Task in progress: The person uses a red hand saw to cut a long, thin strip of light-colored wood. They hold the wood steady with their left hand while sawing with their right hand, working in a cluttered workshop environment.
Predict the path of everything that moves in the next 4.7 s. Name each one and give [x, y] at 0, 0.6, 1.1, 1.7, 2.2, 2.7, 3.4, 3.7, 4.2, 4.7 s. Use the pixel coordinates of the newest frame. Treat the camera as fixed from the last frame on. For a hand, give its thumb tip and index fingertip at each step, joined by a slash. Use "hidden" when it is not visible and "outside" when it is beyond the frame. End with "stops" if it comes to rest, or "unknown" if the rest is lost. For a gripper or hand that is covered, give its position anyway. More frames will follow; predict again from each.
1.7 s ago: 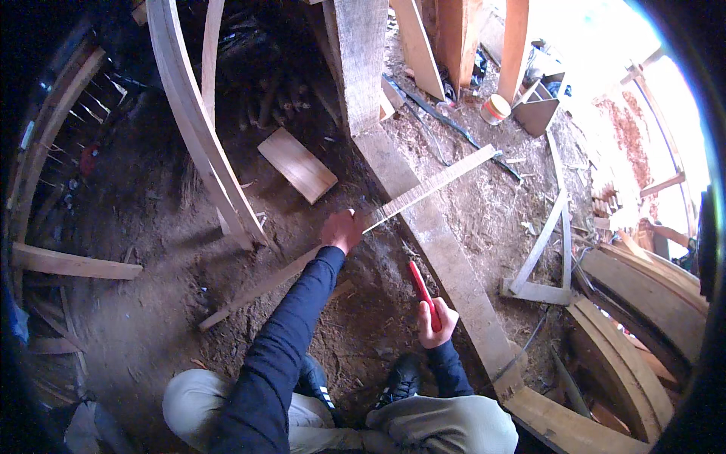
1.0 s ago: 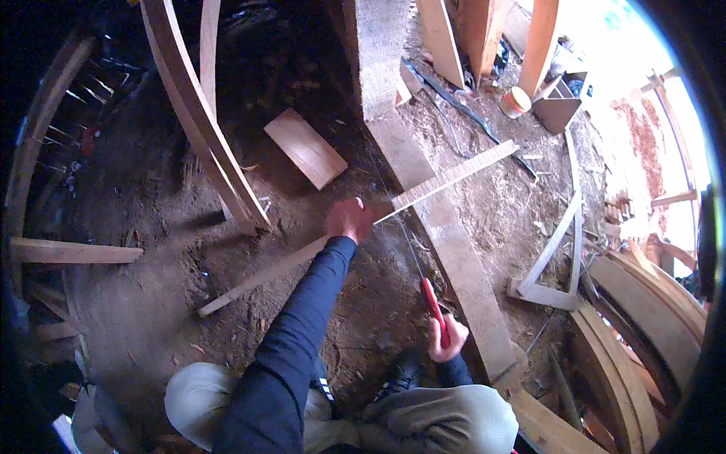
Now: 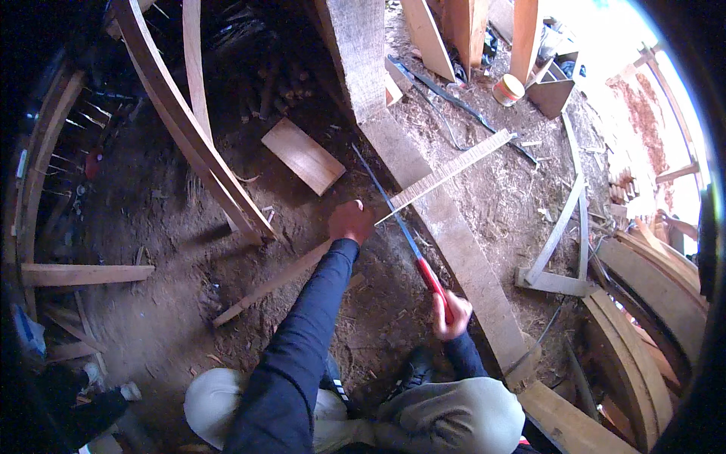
red-handled hand saw: [421, 262] [418, 248] [430, 286] [424, 276] [419, 299] [425, 279] [409, 248] [422, 276] [421, 265] [422, 269]
left hand: [353, 207]/[347, 211] [364, 206]/[357, 213] [358, 206]/[352, 213] [360, 204]/[352, 207] [364, 207]/[356, 212] [363, 195]/[355, 200] [366, 204]/[357, 211] [360, 203]/[352, 209] stops
right hand: [429, 298]/[429, 299] [435, 291]/[437, 302] [438, 308]/[438, 315] [434, 311]/[437, 321] [420, 333]/[423, 341] [425, 313]/[424, 321] [429, 290]/[431, 301] [433, 311]/[435, 321] [432, 300]/[433, 299] [434, 297]/[433, 297]

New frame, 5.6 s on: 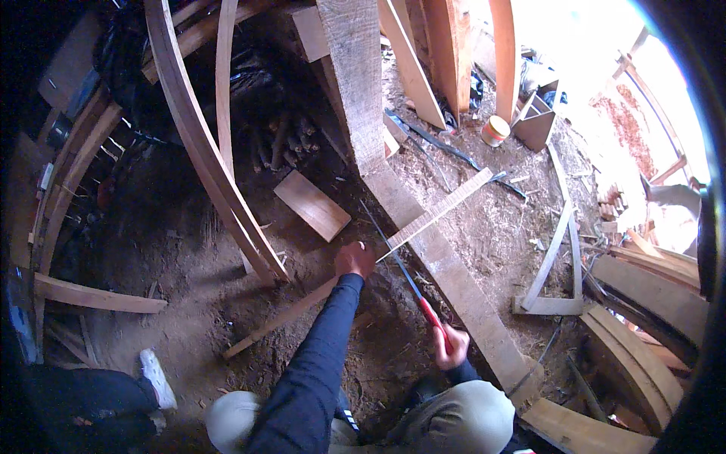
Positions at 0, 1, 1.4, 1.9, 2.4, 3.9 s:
red-handled hand saw: [423, 303] [422, 289] [460, 320] [435, 298] [441, 315] [410, 297]
right hand: [439, 332]/[441, 346] [436, 316]/[442, 331] [472, 352]/[464, 365] [450, 326]/[453, 340] [451, 340]/[457, 354] [418, 337]/[426, 328]

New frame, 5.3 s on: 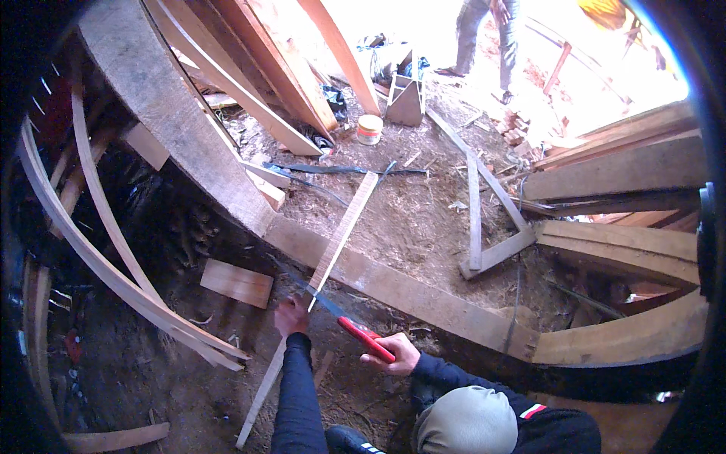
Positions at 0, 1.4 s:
right hand: [364, 362]/[380, 357] [377, 341]/[380, 296]

